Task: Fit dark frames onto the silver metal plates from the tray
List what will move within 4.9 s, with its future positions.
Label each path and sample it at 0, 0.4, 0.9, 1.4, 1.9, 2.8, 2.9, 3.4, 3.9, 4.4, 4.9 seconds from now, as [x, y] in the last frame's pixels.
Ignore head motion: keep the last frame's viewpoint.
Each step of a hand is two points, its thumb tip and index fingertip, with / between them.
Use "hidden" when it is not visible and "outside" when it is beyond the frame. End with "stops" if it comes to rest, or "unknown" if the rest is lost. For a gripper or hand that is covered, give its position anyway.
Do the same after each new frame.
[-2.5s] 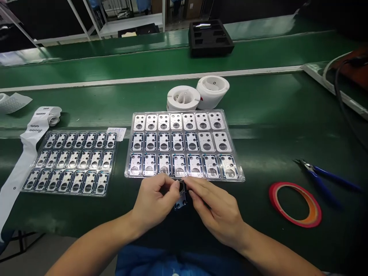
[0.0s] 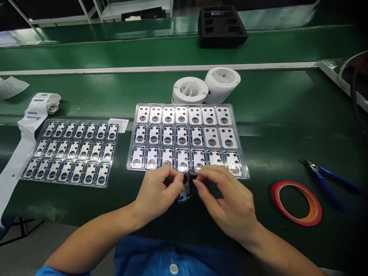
silver metal plate with dark frame: [185, 189] [184, 182] [193, 183] [191, 189] [191, 191] [186, 190] [188, 190] [188, 191] [192, 193] [187, 194] [201, 195]
left hand: [180, 176]/[179, 186] [177, 167]/[175, 178] [188, 179]/[187, 180] [195, 185]/[194, 187] [196, 187]/[193, 188] [193, 184]/[184, 191] [192, 183]/[190, 185] [189, 181]/[192, 184] [187, 181]/[195, 183] [185, 176]/[183, 193] [194, 182]/[193, 193]
right hand: [201, 180]/[197, 177] [189, 191]/[198, 207] [205, 180]/[211, 199] [201, 186]/[210, 202] [199, 189]/[208, 204] [196, 188]/[208, 204] [196, 186]/[208, 203] [197, 192]/[208, 208] [200, 188]/[213, 204] [197, 195]/[212, 209] [203, 182]/[210, 202]

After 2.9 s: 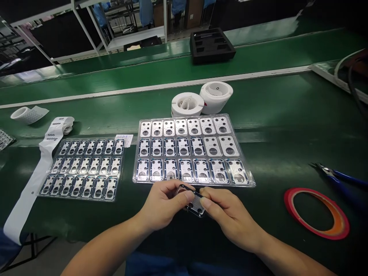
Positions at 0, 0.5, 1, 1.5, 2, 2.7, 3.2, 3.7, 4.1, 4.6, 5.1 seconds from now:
silver metal plate with dark frame: [193, 201] [192, 202] [196, 204] [192, 205] [205, 206] [204, 221] [200, 209] [201, 197] [201, 195] [204, 203] [206, 201]
left hand: [195, 193]/[194, 195] [192, 192]/[196, 195] [189, 192]/[199, 193] [188, 187]/[188, 205] [197, 192]/[198, 204] [196, 199]/[183, 213] [193, 198]/[182, 211] [196, 202]/[185, 215] [195, 205]/[184, 217] [196, 212]/[184, 222] [197, 210]/[185, 222]
right hand: [200, 196]/[214, 215] [201, 202]/[214, 220] [204, 198]/[219, 215] [201, 205]/[218, 221] [206, 192]/[216, 213] [198, 199]/[211, 216] [203, 194]/[213, 215] [207, 196]/[217, 217] [211, 192]/[216, 212] [214, 189]/[217, 206] [215, 187]/[218, 204]

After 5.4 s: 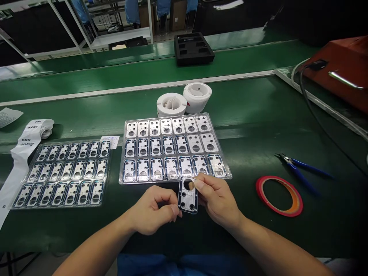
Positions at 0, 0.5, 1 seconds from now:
silver metal plate with dark frame: [188, 195] [187, 193] [175, 183]
left hand: [178, 211]/[171, 218] [185, 213]/[175, 221] [181, 196]/[175, 215]
right hand: [195, 180]/[199, 197] [194, 181]/[197, 196] [183, 194]/[186, 206]

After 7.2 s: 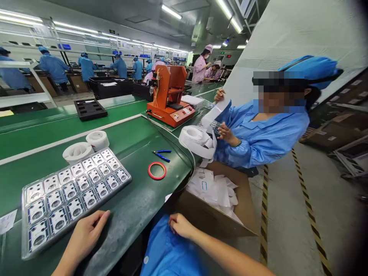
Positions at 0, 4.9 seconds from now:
right hand: [163, 223]/[168, 230] outside

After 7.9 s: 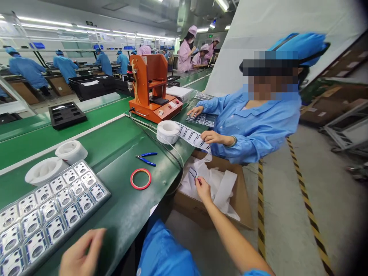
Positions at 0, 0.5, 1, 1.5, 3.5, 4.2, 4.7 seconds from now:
thin dark adhesive frame: [193, 174] [190, 185] [173, 179] [140, 211] [71, 227] [81, 232] [83, 231]
white backing sheet: [194, 177] [192, 189] [210, 188] hidden hidden hidden hidden
left hand: [122, 232]/[124, 233] [190, 189]/[194, 187] [168, 176]/[168, 182] [112, 224]/[118, 228] [27, 253]/[30, 247] [37, 254]/[50, 237] [41, 251]/[51, 235]
right hand: [193, 176]/[194, 179] [195, 189]/[190, 189] [211, 186]/[208, 183] [143, 222]/[136, 232] unknown

